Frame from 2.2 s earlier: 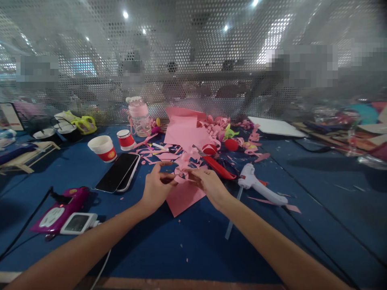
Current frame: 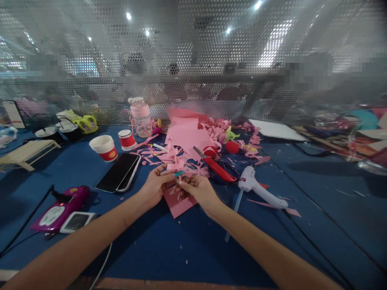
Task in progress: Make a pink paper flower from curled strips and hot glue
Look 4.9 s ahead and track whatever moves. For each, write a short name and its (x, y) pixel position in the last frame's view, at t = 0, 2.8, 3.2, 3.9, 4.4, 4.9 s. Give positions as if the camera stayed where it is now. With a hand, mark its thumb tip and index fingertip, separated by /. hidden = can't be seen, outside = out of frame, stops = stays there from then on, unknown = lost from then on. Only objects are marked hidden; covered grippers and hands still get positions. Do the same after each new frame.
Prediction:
white hot glue gun: (253, 183) hidden (253, 166) (222, 155) (221, 159) (216, 169)
left hand: (177, 174)/(171, 166) (173, 172)/(159, 151) (174, 171)/(163, 153) (180, 178)/(174, 163) (177, 176)/(172, 159) (179, 179)/(171, 153)

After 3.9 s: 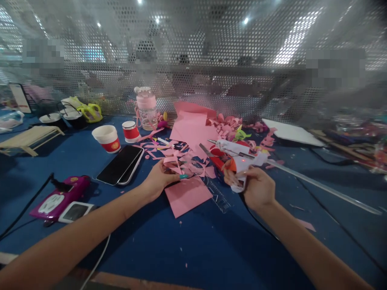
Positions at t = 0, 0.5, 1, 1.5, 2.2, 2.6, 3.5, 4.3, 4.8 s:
white hot glue gun: (241, 157) (239, 162) (230, 173) (227, 177) stops
left hand: (185, 177)/(180, 161) (182, 175)/(177, 155) (184, 178)/(177, 149) (188, 183)/(179, 150) (188, 184)/(178, 150) (188, 184)/(179, 151) (188, 184)/(178, 151) (187, 184)/(179, 151) (188, 187)/(181, 153)
right hand: (244, 172)/(245, 175) (236, 179)/(225, 175) (218, 178)/(218, 185) (220, 182)/(214, 183) (219, 183)/(218, 194) (219, 183)/(218, 193) (219, 185)/(220, 195) (220, 187)/(219, 194) (222, 185)/(217, 189)

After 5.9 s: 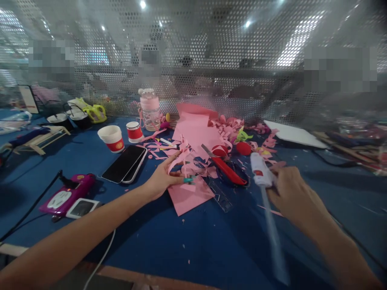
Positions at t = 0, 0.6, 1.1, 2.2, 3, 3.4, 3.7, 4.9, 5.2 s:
pink curled paper flower: (184, 164) (186, 163) (185, 163) (185, 161) (195, 161) (199, 158) (191, 160) stops
white hot glue gun: (262, 172) (272, 191) stops
left hand: (189, 182)/(181, 149) (189, 182)/(179, 147) (188, 182)/(171, 141) (188, 175)/(176, 161) (191, 181)/(179, 166) (177, 166)/(182, 161) (174, 164)/(178, 158) (183, 169)/(184, 175) (180, 167)/(181, 172)
right hand: (266, 184)/(269, 177) (213, 181)/(208, 171) (194, 163)/(190, 156) (188, 169)/(185, 166) (189, 171)/(188, 171) (198, 167)/(193, 167) (188, 174)/(184, 173) (188, 174)/(185, 173) (186, 175)/(182, 176)

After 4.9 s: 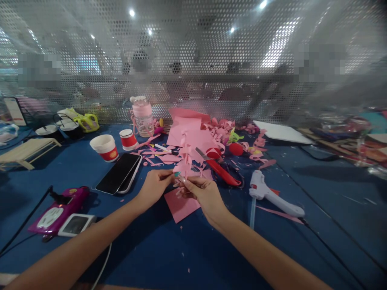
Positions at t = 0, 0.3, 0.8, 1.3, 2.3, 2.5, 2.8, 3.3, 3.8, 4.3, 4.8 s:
pink curled paper flower: (184, 164) (183, 164) (183, 166) (183, 166) (184, 166) (184, 166) (184, 165) (181, 168) (176, 170) stops
left hand: (177, 175)/(179, 181) (175, 173)/(176, 178) (179, 171)/(179, 174) (180, 173)/(178, 179) (177, 172)/(183, 176) (177, 172)/(183, 176) (176, 173)/(182, 177) (178, 180)/(173, 156) (178, 172)/(173, 166) (177, 172)/(170, 171) (178, 173)/(176, 167)
right hand: (183, 180)/(180, 179) (181, 181)/(177, 182) (178, 182)/(175, 180) (179, 182)/(175, 179) (181, 182)/(178, 180) (181, 182)/(178, 182) (182, 182)/(180, 184) (179, 184)/(177, 186) (173, 188)/(170, 188) stops

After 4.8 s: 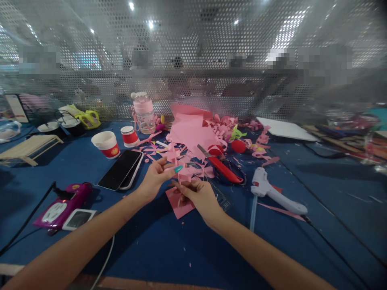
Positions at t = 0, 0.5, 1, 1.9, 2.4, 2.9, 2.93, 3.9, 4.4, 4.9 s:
pink curled paper flower: (178, 167) (184, 165) (185, 165) (187, 165) (187, 162) (180, 167) (179, 167) (188, 160) (185, 165) (186, 166)
left hand: (180, 170)/(177, 164) (167, 160)/(179, 167) (167, 159)/(180, 161) (163, 155)/(184, 162) (165, 157)/(173, 156) (181, 170)/(180, 166) (181, 170)/(180, 166) (164, 157)/(173, 161) (162, 154)/(181, 162) (163, 155)/(179, 167)
right hand: (176, 185)/(172, 185) (182, 178)/(178, 181) (182, 178)/(178, 180) (182, 178)/(182, 186) (184, 178)/(183, 181) (177, 184)/(176, 188) (177, 184)/(176, 188) (185, 177)/(182, 177) (182, 178)/(181, 182) (183, 179)/(183, 183)

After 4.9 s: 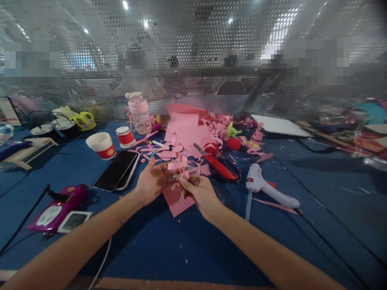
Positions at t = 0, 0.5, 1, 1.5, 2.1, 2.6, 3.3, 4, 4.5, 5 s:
pink curled paper flower: (181, 164) (181, 162) (180, 164) (179, 166) (178, 168) (180, 164) (192, 156) (197, 153) (190, 158) (182, 162)
left hand: (158, 154)/(174, 165) (157, 154)/(170, 166) (162, 157)/(172, 166) (178, 174)/(182, 176) (178, 175)/(178, 180) (177, 174)/(179, 172) (150, 152)/(150, 155) (152, 153)/(153, 167) (177, 176)/(178, 170) (177, 173)/(178, 167)
right hand: (177, 177)/(178, 181) (178, 176)/(178, 181) (179, 177)/(177, 179) (177, 180)/(176, 181) (176, 182)/(174, 183) (178, 179)/(177, 179) (190, 166)/(190, 166) (196, 161)/(194, 160) (188, 168)/(185, 166) (180, 176)/(178, 175)

